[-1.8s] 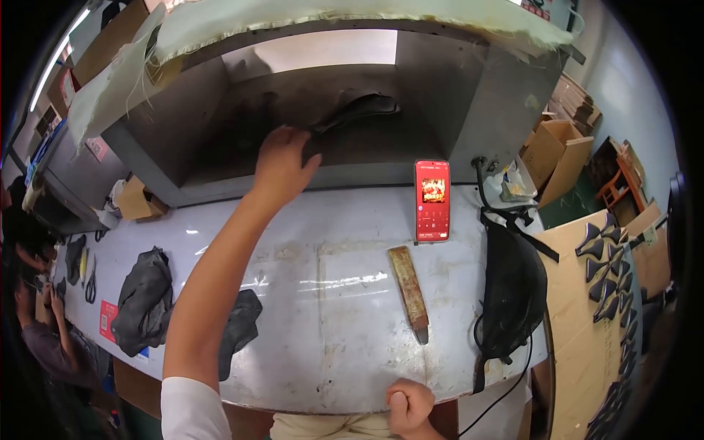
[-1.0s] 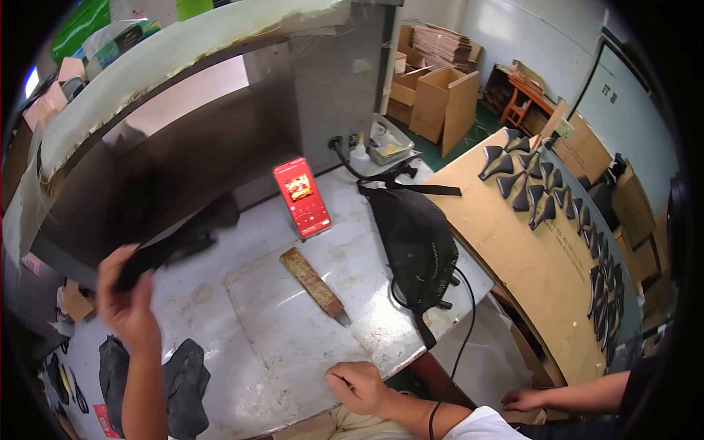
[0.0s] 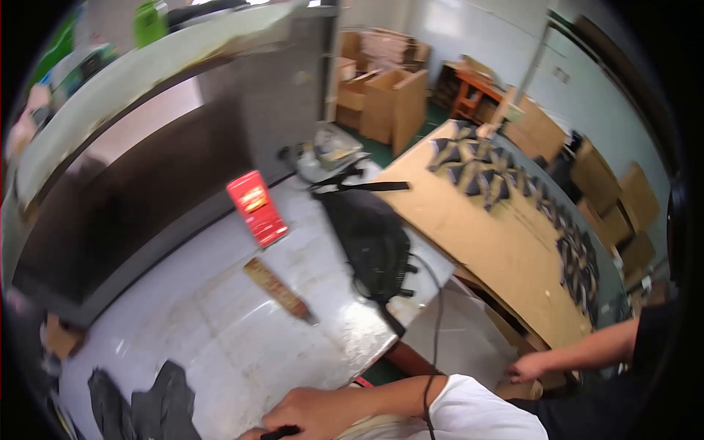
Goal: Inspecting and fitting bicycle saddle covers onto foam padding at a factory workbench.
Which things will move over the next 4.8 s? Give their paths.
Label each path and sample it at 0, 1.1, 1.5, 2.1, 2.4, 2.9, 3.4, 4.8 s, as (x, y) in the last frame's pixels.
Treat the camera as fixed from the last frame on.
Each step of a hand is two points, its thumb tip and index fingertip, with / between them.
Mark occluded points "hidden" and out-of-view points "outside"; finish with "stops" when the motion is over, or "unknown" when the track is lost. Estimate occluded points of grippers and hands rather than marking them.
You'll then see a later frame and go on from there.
black saddle pad with fitted cover: (279, 432) (281, 433) (291, 439) (290, 437) outside (292, 438) (284, 439) outside
left hand: outside (279, 435)/(271, 423) (266, 429)/(262, 420) (256, 419)/(258, 409) (268, 417)/(269, 407) (258, 417)/(261, 410) (242, 420)/(244, 413) (255, 423)/(266, 432)
right hand: outside/(282, 428) (273, 414)/(285, 417) (270, 419)/(289, 422) (279, 427)/(296, 426) (295, 418)/(301, 425) outside/(320, 437) outside/(340, 437) (278, 434)/(269, 431)

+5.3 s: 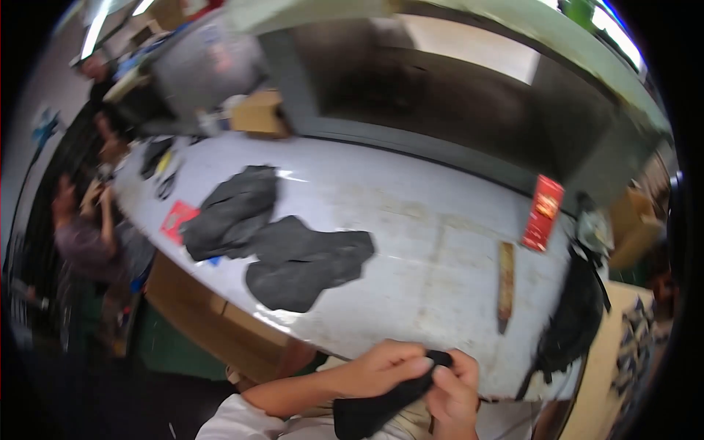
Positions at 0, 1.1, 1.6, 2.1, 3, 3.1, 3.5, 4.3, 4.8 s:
black saddle pad with fitted cover: (383, 405) (454, 326) (383, 342) (383, 353) (402, 335) (394, 329) (377, 358) (358, 359) (354, 363)
left hand: (422, 362)/(406, 373) (454, 369)/(428, 338) (372, 348)/(392, 347) (382, 319)/(377, 322) (419, 393)/(411, 390) (407, 378)/(402, 376) (430, 373)/(423, 354) (405, 381)/(403, 368) (395, 391)/(392, 378)
right hand: (437, 369)/(430, 355) (463, 371)/(469, 337) (406, 368)/(404, 337) (410, 366)/(395, 340) (419, 358)/(411, 336) (419, 350)/(415, 329) (448, 358)/(472, 317) (422, 370)/(424, 376) (429, 367)/(429, 379)

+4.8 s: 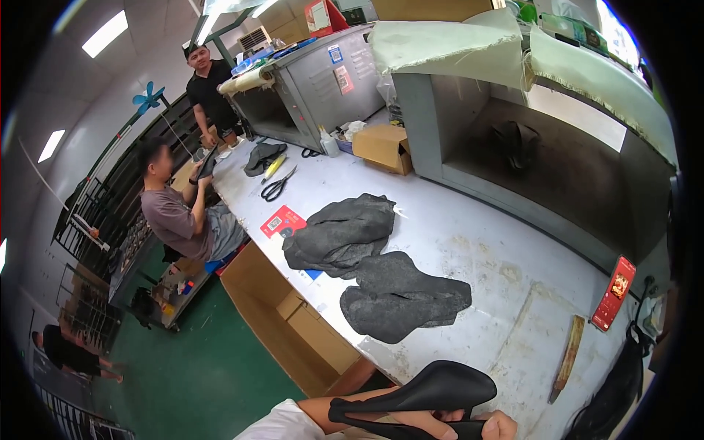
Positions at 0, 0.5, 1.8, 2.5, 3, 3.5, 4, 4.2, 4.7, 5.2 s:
black saddle pad with fitted cover: (424, 401) (417, 409) (433, 404) (442, 407) (434, 398) (468, 415) (482, 428) (481, 427) (478, 421) (480, 427)
left hand: (452, 434)/(452, 423) outside/(446, 434) (456, 393)/(461, 384) (449, 374)/(465, 378) (441, 363)/(456, 374) (451, 381)/(448, 381) (474, 424)/(478, 416) (475, 417)/(470, 408) (461, 405)/(447, 411) (474, 405)/(468, 415)
right hand: (484, 422)/(479, 433) (478, 432)/outside (478, 400)/(471, 414) (489, 402)/(468, 400) (464, 405)/(457, 409) (500, 412)/(492, 412) (460, 430)/(487, 405) (462, 433)/(489, 408) (449, 431)/(482, 400) (466, 435)/(486, 412)

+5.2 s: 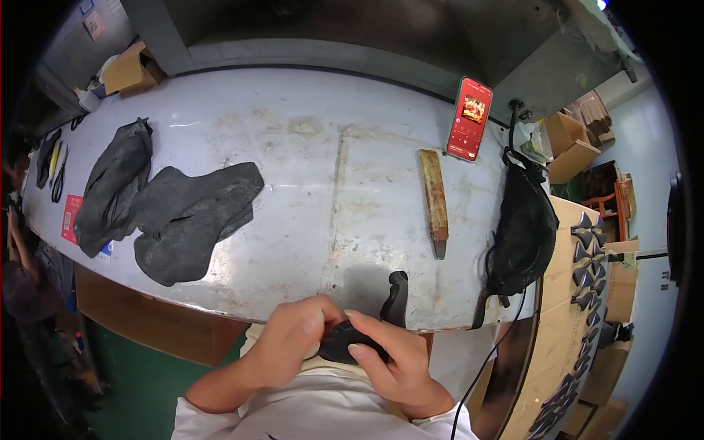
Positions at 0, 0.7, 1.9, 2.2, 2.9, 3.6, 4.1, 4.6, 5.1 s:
black saddle pad with fitted cover: (363, 333) (349, 356) (365, 329) (365, 316) (379, 298) (378, 301) (335, 253) (239, 245) (111, 348)
left hand: (333, 311)/(336, 324) (336, 328)/(334, 342) (346, 310)/(341, 330) (344, 297)/(339, 317) (385, 337)/(376, 284) (336, 311)/(355, 327) (291, 311)/(323, 333) (255, 288)/(288, 283) (147, 337)/(128, 320)
right hand: (354, 347)/(355, 313) (357, 358)/(367, 293) (378, 335)/(412, 263) (380, 310)/(412, 246) (397, 279)/(405, 235) (477, 287)/(450, 268) (341, 358)/(342, 313) (332, 356)/(321, 316) (297, 359)/(286, 322)

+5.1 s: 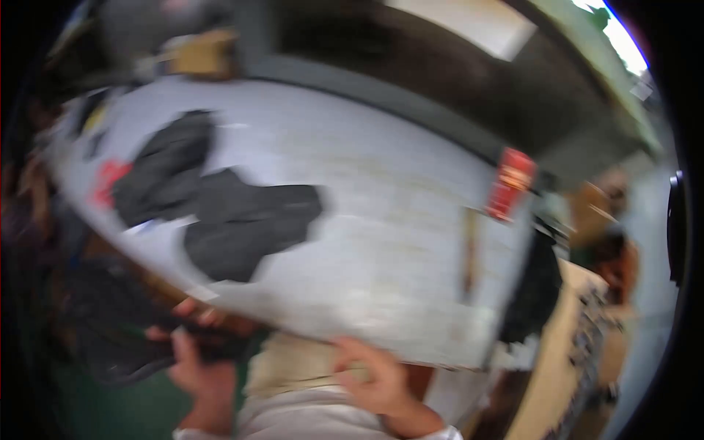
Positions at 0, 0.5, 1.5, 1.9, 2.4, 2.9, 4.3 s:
black saddle pad with fitted cover: (132, 330) (155, 304) hidden hidden hidden hidden hidden
glossy black foam saddle pad: hidden hidden hidden outside outside outside (437, 325)
left hand: (178, 328)/(158, 305) (161, 308)/(167, 309) (387, 329)/(394, 315) (382, 323)/(384, 311) (380, 314)/(372, 303) (377, 311)/(369, 297) (393, 319)/(401, 305)
right hand: (330, 374)/(331, 339) (345, 353)/(341, 332) (521, 428)/(523, 421) outside outside outside (525, 401)/(515, 402)

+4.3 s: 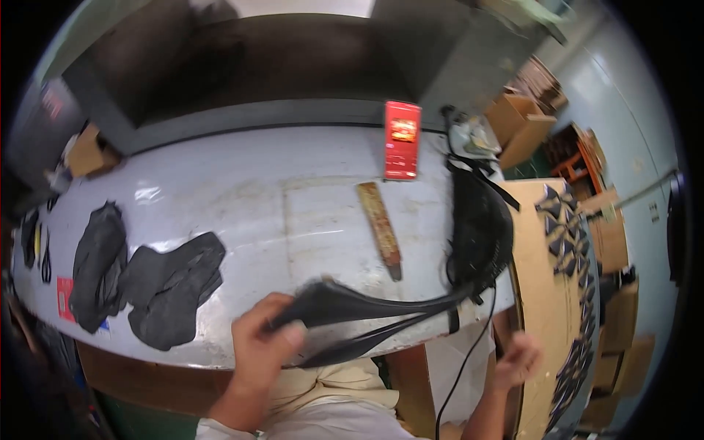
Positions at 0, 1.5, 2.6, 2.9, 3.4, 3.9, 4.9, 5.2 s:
glossy black foam saddle pad: (357, 319) (339, 376) (275, 322) stops
dark gray saddle cover: (174, 288) (174, 288) (174, 288) (174, 288) (164, 282) (191, 279) (128, 344) (97, 415)
left hand: (302, 332)/(304, 316) (299, 368)/(305, 360) (230, 316)/(192, 283) (192, 310)/(172, 295) (221, 256)/(217, 258) (172, 263)/(172, 262) (83, 382)/(83, 370) (81, 416)/(82, 410)
right hand: (519, 343)/(509, 347) (341, 333)/(339, 344) (412, 352)/(410, 351) (387, 376)/(396, 378) (269, 410)/(275, 404) (219, 294)/(223, 289) (231, 256)/(242, 250) (224, 255)/(234, 246)

